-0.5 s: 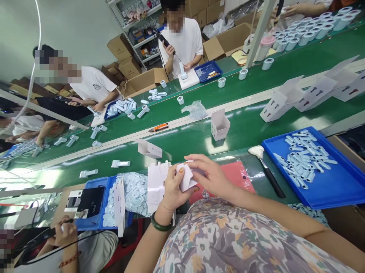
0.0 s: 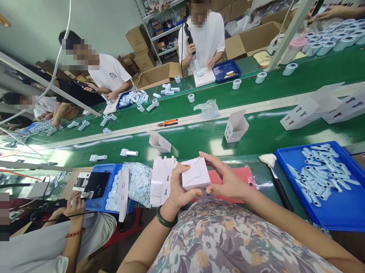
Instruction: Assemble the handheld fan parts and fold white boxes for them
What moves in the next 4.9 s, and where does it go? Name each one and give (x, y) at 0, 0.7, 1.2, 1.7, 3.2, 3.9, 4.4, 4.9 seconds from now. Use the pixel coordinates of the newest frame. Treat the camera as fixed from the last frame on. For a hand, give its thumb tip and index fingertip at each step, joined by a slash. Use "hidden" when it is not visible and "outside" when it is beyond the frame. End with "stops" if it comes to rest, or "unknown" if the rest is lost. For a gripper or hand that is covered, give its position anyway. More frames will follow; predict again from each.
white folding carton: (195, 174) (206, 176) (206, 174) (207, 161) (270, 122) stops
white folding carton: hidden hidden hidden hidden (172, 178) (185, 202) (187, 183) (194, 171)
left hand: (197, 192)/(188, 169) (205, 178)/(200, 165) (200, 167)/(198, 153) (193, 157)/(196, 142) (180, 195)/(168, 176) (188, 200)/(188, 184) (192, 193)/(185, 164) (203, 185)/(187, 159)
right hand: (202, 189)/(198, 154) (209, 187)/(203, 158) (205, 190)/(205, 155) (214, 169)/(214, 139) (189, 161)/(191, 163) (200, 194)/(198, 190) (200, 179)/(197, 170) (204, 170)/(200, 156)

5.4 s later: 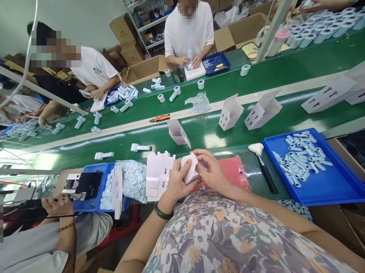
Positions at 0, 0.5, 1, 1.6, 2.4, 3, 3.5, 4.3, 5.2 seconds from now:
white folding carton: (189, 168) (196, 162) (200, 165) (208, 146) (288, 108) stops
white folding carton: hidden hidden hidden hidden (161, 171) (166, 191) (190, 178) (197, 164) (198, 161)
left hand: (198, 179)/(190, 161) (187, 165)/(184, 159) (196, 165)/(193, 151) (194, 154)/(189, 148) (172, 181)/(165, 168) (163, 179)/(165, 170) (195, 196)/(189, 171) (199, 179)/(186, 154) (186, 164)/(185, 160)
right hand: (195, 163)/(191, 163) (197, 174)/(196, 147) (202, 176)/(197, 152) (210, 165)/(209, 160) (204, 138)/(205, 138) (189, 182)/(184, 176) (201, 170)/(198, 169) (199, 158)/(197, 145) (197, 177)/(195, 150)

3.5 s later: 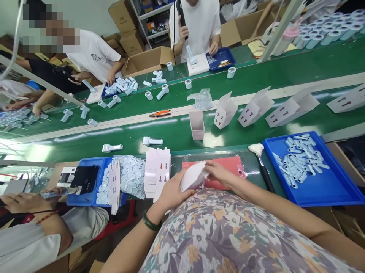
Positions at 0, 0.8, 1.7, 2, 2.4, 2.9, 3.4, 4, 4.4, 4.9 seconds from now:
white folding carton: (193, 177) (193, 163) (197, 163) (200, 164) (200, 161) (192, 153) (173, 144) (198, 116) (207, 122) (214, 119)
left hand: (196, 194)/(190, 169) (201, 177)/(188, 152) (189, 162)/(188, 159) (197, 165)/(193, 154) (184, 164)/(183, 143) (172, 149)/(183, 137) (157, 146)/(156, 142) (185, 142)/(184, 140) (175, 171)/(174, 169) (171, 180)/(160, 169)
right hand: (202, 169)/(199, 167) (203, 157)/(201, 144) (200, 176)/(199, 148) (202, 175)/(199, 150) (204, 172)/(203, 148) (204, 167)/(200, 136) (189, 165)/(188, 159) (189, 127)/(202, 118) (197, 133)/(210, 125) (177, 146)/(179, 148)

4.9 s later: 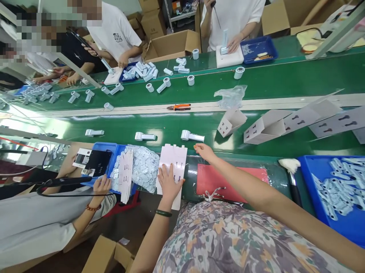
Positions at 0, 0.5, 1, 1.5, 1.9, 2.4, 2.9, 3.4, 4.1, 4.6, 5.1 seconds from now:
white folding carton: (172, 171) (175, 178) (193, 206) (215, 205) (203, 181) (218, 173) (218, 174) (225, 171) (224, 170) (220, 166) (212, 139)
left hand: (184, 179)/(173, 166) (171, 174)/(165, 164) (186, 187)/(183, 176) (207, 216)/(211, 193) (206, 193)/(198, 165) (218, 187)/(210, 160) (221, 186)/(218, 166) (225, 174)/(216, 158) (220, 170)/(216, 149) (221, 174)/(219, 145) (200, 141)/(196, 134)
right hand: (194, 144)/(195, 146) (188, 164)/(190, 159) (219, 201)/(207, 188) (214, 190)/(214, 187) (231, 174)/(226, 160) (230, 167)/(233, 149) (227, 165)/(221, 158) (224, 186)/(234, 153) (227, 188)/(236, 155) (245, 182)/(234, 144) (224, 155)/(217, 149)

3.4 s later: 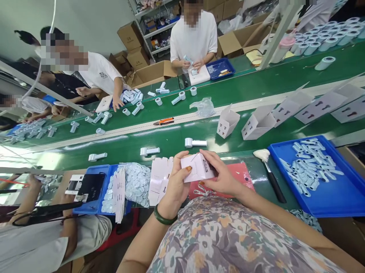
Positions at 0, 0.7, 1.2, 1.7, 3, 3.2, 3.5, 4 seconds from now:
white folding carton: (197, 168) (200, 168) (194, 165) (191, 144) (222, 112) stops
white folding carton: hidden hidden hidden (160, 174) (167, 196) (179, 198) (197, 183) (194, 183)
left hand: (192, 168)/(187, 158) (189, 166)/(188, 150) (183, 167)/(187, 146) (176, 146)/(175, 142) (163, 183)/(161, 173) (178, 192)/(178, 178) (198, 200)/(194, 177) (194, 191)/(185, 161)
right hand: (198, 180)/(198, 151) (200, 181)/(201, 152) (205, 171)/(197, 144) (197, 155)/(195, 151) (186, 185)/(182, 180) (196, 193)/(194, 188) (203, 174)/(202, 175) (200, 178)/(193, 167)

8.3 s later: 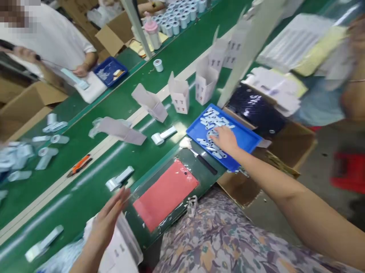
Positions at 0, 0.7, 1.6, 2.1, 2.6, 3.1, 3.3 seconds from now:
light blue handheld fan body: (164, 136) (176, 131) (173, 185) (177, 186) (177, 188) (164, 164) (153, 145)
small light blue fan handle cover: hidden hidden (170, 186) (173, 188) (172, 190) (165, 165) (153, 146)
left hand: (127, 190)/(127, 184) (171, 139)/(169, 131) (169, 190)/(168, 187) (171, 194)/(171, 192) (169, 195)/(171, 188) (153, 168)/(159, 164) (144, 143)/(149, 142)
right hand: (211, 136)/(211, 132) (182, 180)/(183, 181) (171, 188)/(171, 188) (175, 190)/(169, 185) (174, 191)/(169, 187) (193, 153)/(189, 150) (202, 139)/(200, 137)

